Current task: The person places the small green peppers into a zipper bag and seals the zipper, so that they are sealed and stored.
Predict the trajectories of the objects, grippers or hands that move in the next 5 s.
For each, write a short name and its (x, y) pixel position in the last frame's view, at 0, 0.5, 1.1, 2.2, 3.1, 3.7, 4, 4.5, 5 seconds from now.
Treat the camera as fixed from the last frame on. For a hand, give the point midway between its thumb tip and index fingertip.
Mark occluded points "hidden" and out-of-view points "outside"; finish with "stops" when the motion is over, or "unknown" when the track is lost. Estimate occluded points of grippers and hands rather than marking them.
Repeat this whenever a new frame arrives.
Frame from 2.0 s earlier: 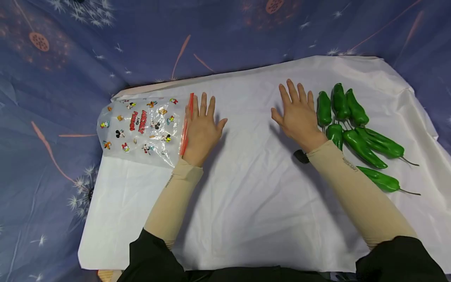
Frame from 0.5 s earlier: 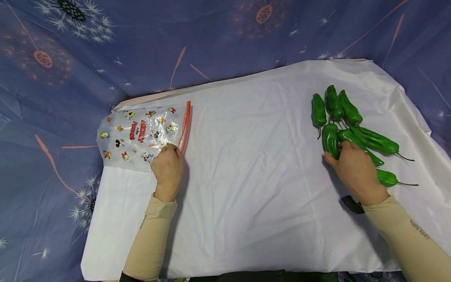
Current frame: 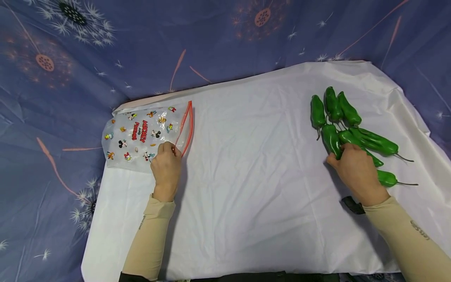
small green pepper: (332, 143) (337, 139) (331, 124) (298, 99) (251, 103) (234, 120) (221, 132) (209, 136) (197, 137)
right hand: (341, 156) (347, 153) (342, 136) (309, 108) (265, 111) (246, 126) (236, 137) (222, 140) (208, 140)

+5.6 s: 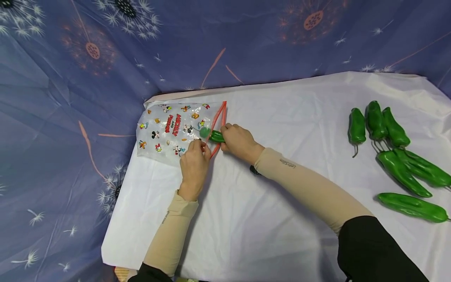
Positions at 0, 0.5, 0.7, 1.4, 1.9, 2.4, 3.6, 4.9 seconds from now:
small green pepper: (215, 136) (208, 137) stops
right hand: (224, 140) (218, 141) (215, 141) (213, 141) (221, 134) (232, 124) (294, 99) (362, 117)

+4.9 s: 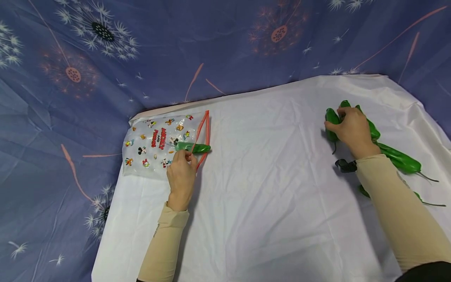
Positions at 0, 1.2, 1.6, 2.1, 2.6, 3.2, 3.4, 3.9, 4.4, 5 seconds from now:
small green pepper: (332, 125) (332, 123) (331, 119) (331, 112) (328, 104) (315, 98) (309, 97) (289, 97) (266, 104) (246, 113)
right hand: (334, 117) (337, 127) (337, 123) (337, 117) (334, 110) (320, 103) (314, 103) (295, 102) (274, 107) (254, 117)

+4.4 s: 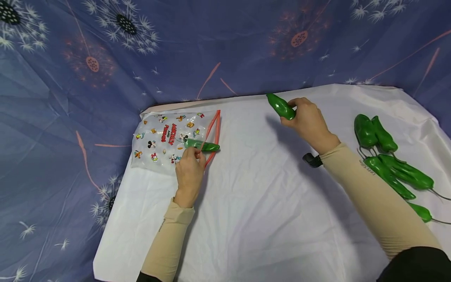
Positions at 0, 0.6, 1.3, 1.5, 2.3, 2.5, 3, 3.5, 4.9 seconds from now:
small green pepper: (281, 107) (260, 115) (241, 123) (236, 128) (221, 137) (216, 137) (208, 139) (204, 141) (204, 143)
right hand: (288, 111) (267, 119) (248, 128) (242, 131) (226, 140) (222, 140) (215, 142) (210, 143) (211, 142)

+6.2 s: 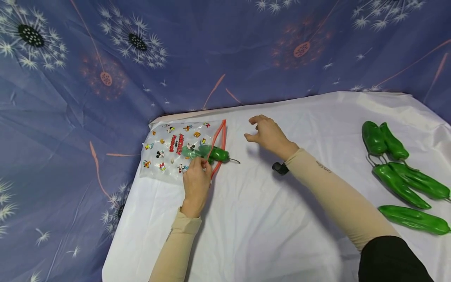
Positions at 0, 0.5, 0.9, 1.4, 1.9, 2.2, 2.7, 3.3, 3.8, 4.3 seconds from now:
right hand: (248, 129) (263, 123) (274, 120) (291, 119) (312, 118) (325, 117) (348, 120) (369, 130) (378, 136) (386, 141)

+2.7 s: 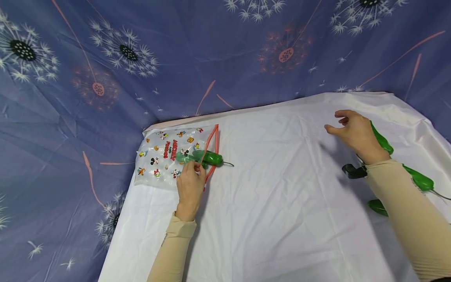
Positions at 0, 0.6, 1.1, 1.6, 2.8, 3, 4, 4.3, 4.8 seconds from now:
small green pepper: (358, 134) (357, 132) (360, 133) (361, 134) (363, 127) (357, 127) (327, 117) (314, 119) (291, 125)
right hand: (333, 119) (353, 129) (361, 134) (370, 138) (372, 133) (366, 132) (335, 122) (322, 124) (298, 130)

